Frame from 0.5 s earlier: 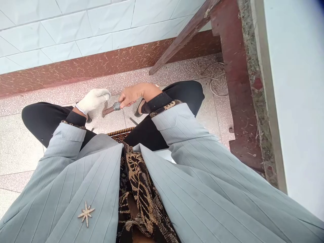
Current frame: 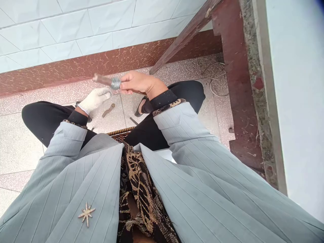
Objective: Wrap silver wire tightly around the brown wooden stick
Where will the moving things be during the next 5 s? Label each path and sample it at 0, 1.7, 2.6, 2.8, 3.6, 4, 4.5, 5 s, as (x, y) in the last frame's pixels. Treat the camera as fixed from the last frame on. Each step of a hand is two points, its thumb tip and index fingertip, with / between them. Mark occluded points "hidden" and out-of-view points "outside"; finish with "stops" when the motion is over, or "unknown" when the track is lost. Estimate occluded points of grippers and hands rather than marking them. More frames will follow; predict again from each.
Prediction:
reddish-brown wooden stick with wire wrapping: (122, 85) (121, 91) (122, 100) (127, 68) (123, 82) (126, 76) (124, 86) (126, 80)
curved light-brown wooden stick: (108, 110) hidden (103, 118) (107, 112) (111, 103) (102, 110) (105, 106) (113, 112)
right hand: (115, 89)/(122, 91) (115, 96)/(122, 95) (119, 103)/(126, 102) (118, 67)/(122, 74) (117, 89)/(122, 90) (121, 79)/(126, 82) (116, 93)/(124, 93) (120, 83)/(125, 85)

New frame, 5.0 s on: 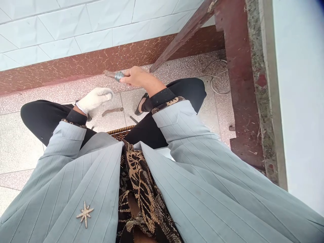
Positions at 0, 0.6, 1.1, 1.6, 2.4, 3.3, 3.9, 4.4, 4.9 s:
reddish-brown wooden stick with wire wrapping: (125, 78) (123, 75) (123, 90) (125, 65) (126, 76) (125, 97) (123, 76) (128, 67) (123, 79)
curved light-brown wooden stick: (112, 111) (107, 108) (105, 117) (105, 112) (104, 109) (105, 111) (107, 107) (103, 106) (110, 106)
coil of silver wire: (110, 95) (105, 88) (107, 92) (108, 90) (106, 88) (109, 95) stops
left hand: (111, 97)/(109, 101) (107, 89)/(105, 94) (108, 95)/(107, 99) (110, 90)/(109, 96) (108, 89)/(108, 95) (108, 97)/(108, 100) (110, 97)/(110, 100) (110, 92)/(110, 97) (111, 97)/(109, 101)
right hand: (120, 81)/(125, 83) (116, 79)/(121, 83) (120, 94)/(127, 94) (116, 65)/(120, 73) (116, 79)/(123, 84) (123, 102)/(129, 101) (118, 79)/(123, 82) (123, 67)/(122, 75) (118, 84)/(124, 86)

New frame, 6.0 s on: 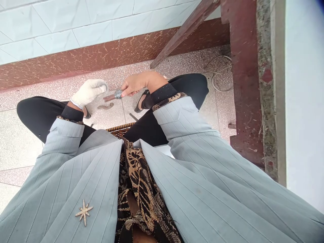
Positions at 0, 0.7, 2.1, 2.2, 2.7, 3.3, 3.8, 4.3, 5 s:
reddish-brown wooden stick with wire wrapping: (124, 92) (124, 89) (124, 93) (124, 95) (120, 109) (123, 69) (125, 69) (124, 96) (124, 81)
coil of silver wire: (105, 88) (106, 90) (104, 83) (103, 82) (116, 93) (107, 86) (105, 85) (108, 92) (109, 93)
right hand: (121, 98)/(129, 96) (122, 93)/(129, 93) (119, 99)/(128, 97) (119, 101)/(127, 100) (114, 113)/(122, 116) (113, 67)/(118, 79) (116, 72)/(121, 79) (122, 100)/(129, 98) (119, 86)/(126, 87)

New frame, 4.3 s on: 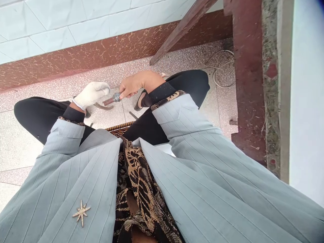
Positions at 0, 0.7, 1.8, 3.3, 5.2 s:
reddish-brown wooden stick with wire wrapping: (123, 95) (122, 79) (122, 91) (121, 80) (123, 90)
left hand: (107, 92)/(107, 95) (108, 93)/(108, 97) (107, 85)/(106, 89) (110, 94)/(109, 98) (110, 95)/(107, 99)
right hand: (120, 98)/(128, 96) (118, 84)/(125, 85) (119, 95)/(127, 95) (118, 85)/(125, 86) (122, 95)/(128, 94)

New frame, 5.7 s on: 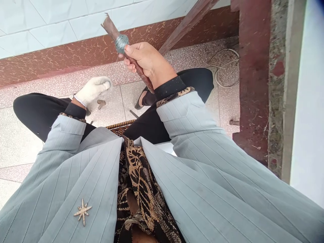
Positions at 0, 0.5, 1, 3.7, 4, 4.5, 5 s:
reddish-brown wooden stick with wire wrapping: (129, 55) (127, 77) (126, 63) (104, 73) (94, 75) (93, 93) hidden
curved light-brown wooden stick: (101, 104) (105, 103) (108, 102) (103, 88) (106, 95) (116, 78) (104, 93)
coil of silver wire: (108, 84) (109, 86) (109, 85) (96, 84) (92, 84) (89, 81) (85, 79)
left hand: (113, 84)/(111, 89) (109, 88)/(109, 92) (114, 83)/(112, 91) (77, 55)/(94, 72) (64, 54)/(83, 74) (81, 75)/(81, 84) (86, 71)/(93, 80)
right hand: (123, 46)/(122, 58) (123, 83)/(130, 84) (116, 60)/(119, 69) (107, 101)/(102, 89) (99, 91)/(99, 91) (109, 73)/(108, 69) (88, 85)/(90, 89)

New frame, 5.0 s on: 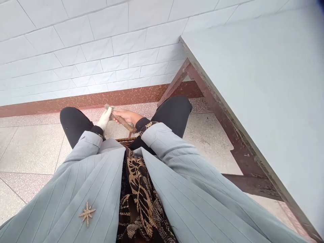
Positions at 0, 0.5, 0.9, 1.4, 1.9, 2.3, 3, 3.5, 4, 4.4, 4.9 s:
curved light-brown wooden stick: (120, 119) (115, 115) (122, 114) (129, 118) (127, 123) (122, 115) (127, 124) (124, 114) (129, 122) (124, 113) (132, 118)
coil of silver wire: (110, 109) (108, 112) (113, 117) (114, 117) (112, 118) (115, 120) (113, 119) (114, 121) stops
left hand: (112, 105)/(115, 111) (106, 105)/(108, 110) (114, 117)/(116, 117) (116, 119)/(117, 119) (113, 120)/(115, 121) (116, 123)/(118, 124) (115, 121)/(116, 121) (117, 122)/(118, 124) stops
right hand: (111, 113)/(112, 116) (112, 116)/(114, 117) (119, 116)/(119, 115) (119, 120)/(121, 117) (121, 127)/(125, 126) (118, 117)/(122, 118) (123, 128)/(126, 127) (121, 116)/(123, 116) (127, 126)/(127, 126) (121, 114)/(120, 116) (126, 121)/(128, 121)

